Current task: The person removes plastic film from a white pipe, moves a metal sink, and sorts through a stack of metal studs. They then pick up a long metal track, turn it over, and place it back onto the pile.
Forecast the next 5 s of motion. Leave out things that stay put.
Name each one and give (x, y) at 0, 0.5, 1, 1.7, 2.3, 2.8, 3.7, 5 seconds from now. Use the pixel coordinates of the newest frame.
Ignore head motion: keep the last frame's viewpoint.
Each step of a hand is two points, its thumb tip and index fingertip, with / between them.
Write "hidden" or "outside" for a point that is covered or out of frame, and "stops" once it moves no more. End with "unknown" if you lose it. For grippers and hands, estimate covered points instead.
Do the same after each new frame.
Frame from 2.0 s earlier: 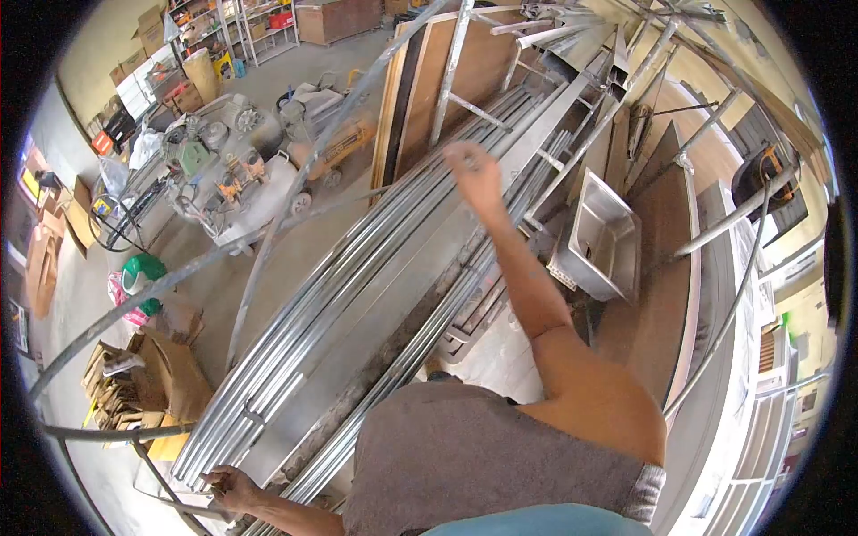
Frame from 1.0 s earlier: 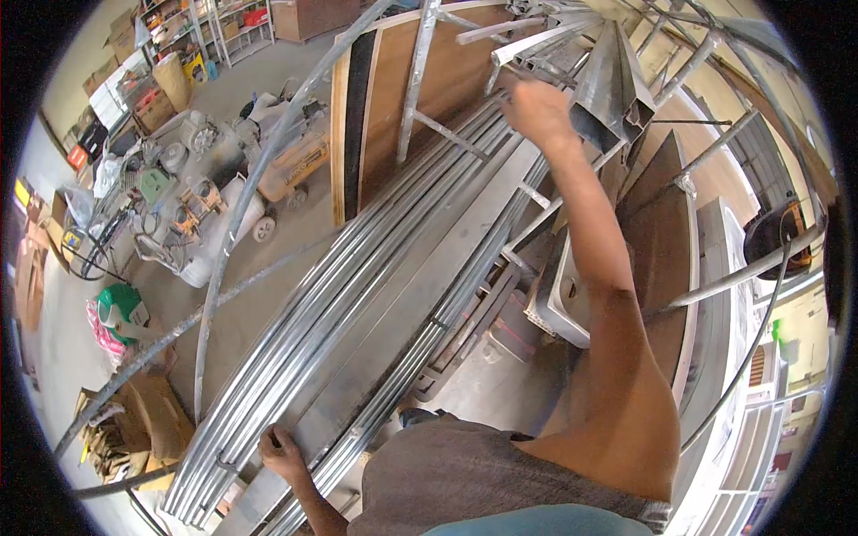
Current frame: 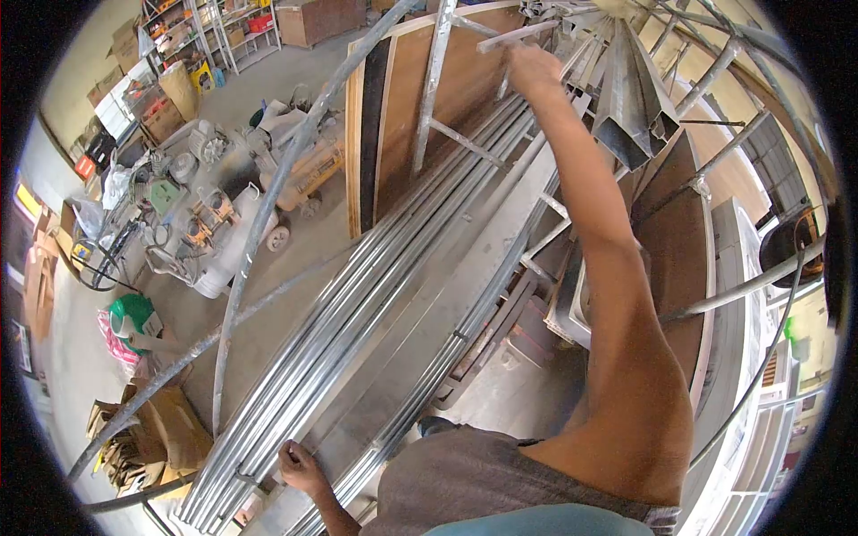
long pinkish-brown trim strip: (520, 33) (535, 32) (489, 62) (236, 307) (259, 372) (214, 478) outside hidden
left hand: (292, 444)/(289, 443) (293, 446)/(288, 442) (296, 445)/(293, 441) (144, 523)/(141, 502) (158, 512)/(157, 502) (181, 530)/(181, 519) outside outside
right hand: (515, 63)/(516, 57) (502, 47)/(513, 39) (390, 125)/(401, 106) outside (400, 243)/(372, 216) (367, 206)/(373, 187) outside outside

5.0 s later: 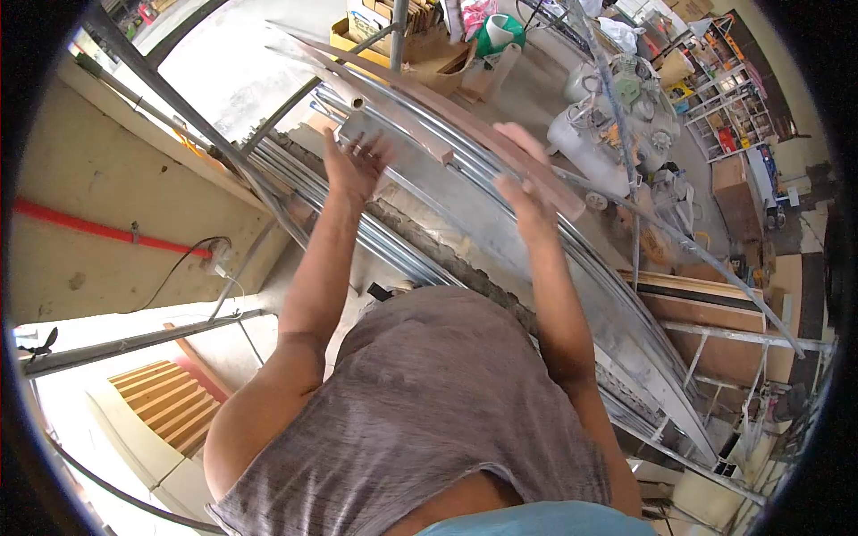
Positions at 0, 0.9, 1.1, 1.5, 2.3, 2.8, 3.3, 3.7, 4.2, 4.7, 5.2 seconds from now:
long pinkish-brown trim strip: (449, 111) (449, 57) (441, 49) (483, 73) (483, 73) (483, 73) hidden hidden hidden hidden hidden
long dull grey rectangular metal tube: (476, 225) (476, 225) (476, 225) (476, 225) (678, 410) (679, 407) (683, 400) (684, 408) (675, 431) (668, 428) (671, 414)
left hand: (331, 129)/(368, 131) (408, 44)/(417, 47) (424, 29)/(437, 38) (507, 114)/(510, 120) (605, 349)/(639, 327) (610, 350)/(641, 328) (612, 350)/(642, 325) (613, 351)/(643, 322) (593, 364)/(625, 333) (593, 380)/(619, 345) (590, 355)/(622, 328)
right hand: (524, 165)/(511, 140) (459, 107)/(477, 100) (554, 207)/(570, 194) (575, 412)/(571, 416) (558, 456)/(554, 455) (574, 464)/(567, 463) (597, 431)/(590, 431) (647, 392)/(640, 393) (664, 412)/(651, 416) (666, 412)/(649, 416) (671, 404)/(655, 408)

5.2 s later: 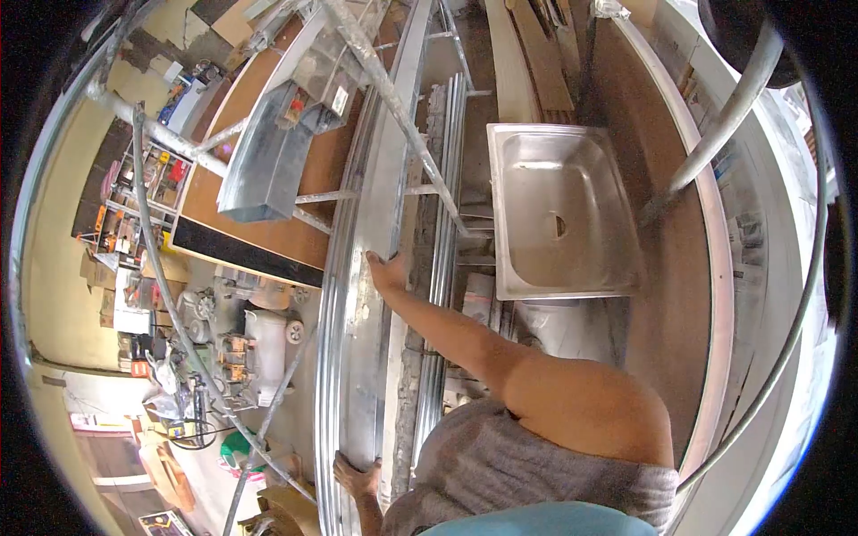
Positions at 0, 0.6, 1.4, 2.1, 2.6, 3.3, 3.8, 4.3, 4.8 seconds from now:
long dull grey rectangular metal tube: (363, 301) (356, 297) (341, 315) (334, 436) stops
long shiny galvanized rectangular metal tube: (268, 150) (268, 150) (268, 150) (268, 150) (268, 150) (256, 168) (195, 464) (243, 511) outside
left hand: (376, 463)/(334, 454) (372, 460)/(331, 451) (357, 451)/(315, 442) (332, 421)/(310, 407) (231, 247)/(284, 224) (263, 188)/(267, 194) (205, 516)/(207, 482) outside outside
right hand: (367, 255)/(395, 253) (360, 251)/(388, 253) (344, 251)/(373, 251) (480, 346)/(480, 335) (497, 326)/(497, 318) (533, 317)/(534, 312) (410, 391)/(407, 381) (265, 427)/(269, 375) (244, 362)/(237, 281)

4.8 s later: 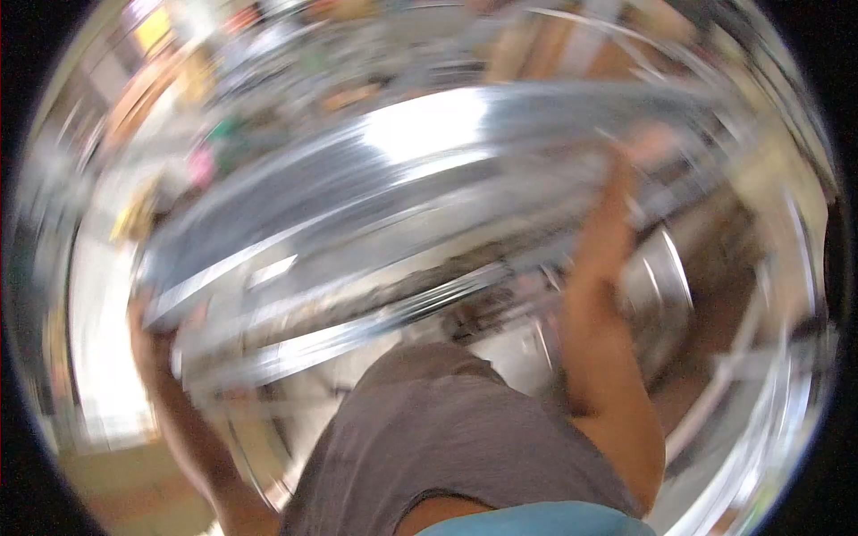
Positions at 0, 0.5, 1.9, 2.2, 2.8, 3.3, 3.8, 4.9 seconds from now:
long shiny galvanized rectangular metal tube: (422, 147) (360, 150) (411, 220) (260, 304) (283, 301) (289, 275) (349, 256) (357, 279)
left hand: (148, 296)/(156, 277) (358, 227)/(306, 127) (242, 309)/(230, 290) (210, 310)/(216, 327) (248, 271)/(263, 267) (205, 331)/(199, 316) (179, 328)/(180, 335) (204, 335)/(195, 344)
right hand: (670, 141)/(665, 120) (674, 121)/(661, 100) (357, 282)/(359, 271) (558, 197)/(533, 188) (452, 235)/(465, 231) (406, 234)/(404, 229) (308, 282)/(318, 277) (294, 314)/(292, 322)

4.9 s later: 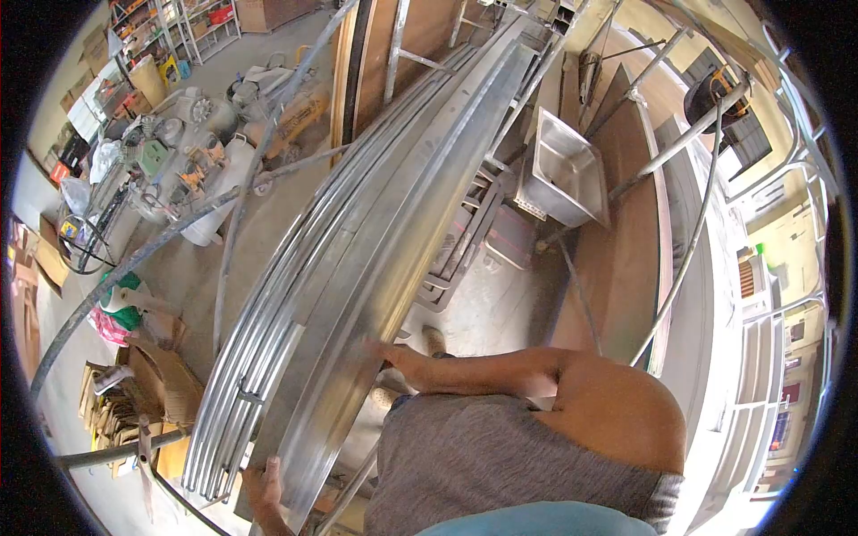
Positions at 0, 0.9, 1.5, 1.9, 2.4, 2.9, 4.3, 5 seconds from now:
long shiny galvanized rectangular metal tube: (389, 275) (449, 199) (445, 202) (433, 220) (445, 201) (414, 267) (465, 174) (499, 105)
left hand: (273, 458)/(271, 475) (391, 294)/(368, 317) (412, 336)/(367, 288) (388, 373)/(340, 342) (452, 237)/(427, 207) (394, 363)/(354, 355) (412, 392)/(364, 368) (500, 140)/(475, 116)
right hand: (366, 345)/(355, 363) (466, 182)/(460, 209) (494, 125)/(484, 134) (457, 223)/(445, 228) (489, 146)/(483, 157) (473, 164)/(468, 172) (475, 173)/(464, 186) (495, 134)/(486, 153)

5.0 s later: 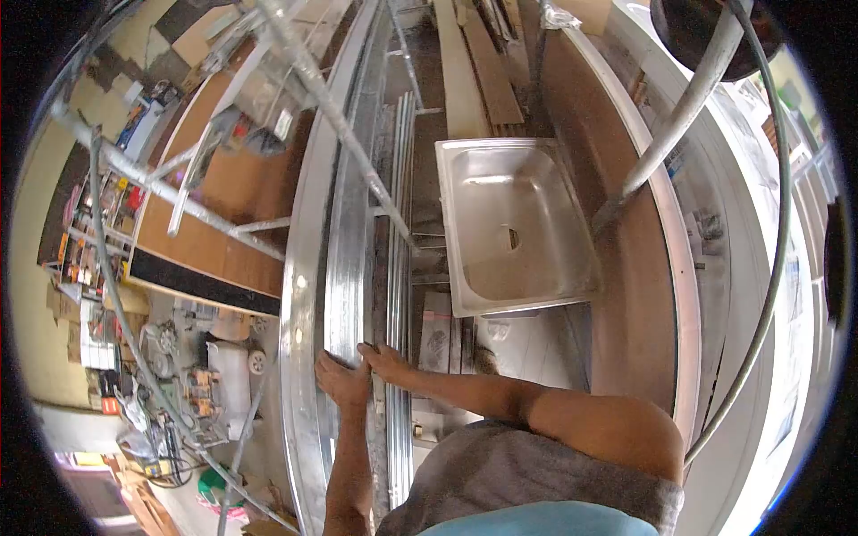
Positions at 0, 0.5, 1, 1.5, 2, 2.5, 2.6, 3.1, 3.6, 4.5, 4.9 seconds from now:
long shiny galvanized rectangular metal tube: (347, 281) (347, 311) (343, 262) (344, 237) (349, 176) (349, 175) (350, 175) (349, 167) (351, 165) (363, 171) (353, 169)
left hand: (367, 360)/(320, 353) (374, 392)/(323, 374) (366, 363)/(322, 345) (360, 300)/(322, 286) (365, 309)/(324, 292) (365, 318)/(328, 296) (365, 317)/(329, 295) (362, 235)/(342, 221) (363, 213)/(347, 204) (374, 225)/(362, 210) (364, 231)/(352, 214)
right hand: (360, 350)/(372, 359) (428, 286)/(428, 290) (362, 124)/(353, 152) (354, 110)/(344, 149) (354, 125)/(374, 136) (356, 129)/(372, 143) (357, 130)/(372, 143) (360, 115)/(374, 128) (358, 114)/(368, 127) (371, 128)/(379, 137) (362, 135)/(375, 142)

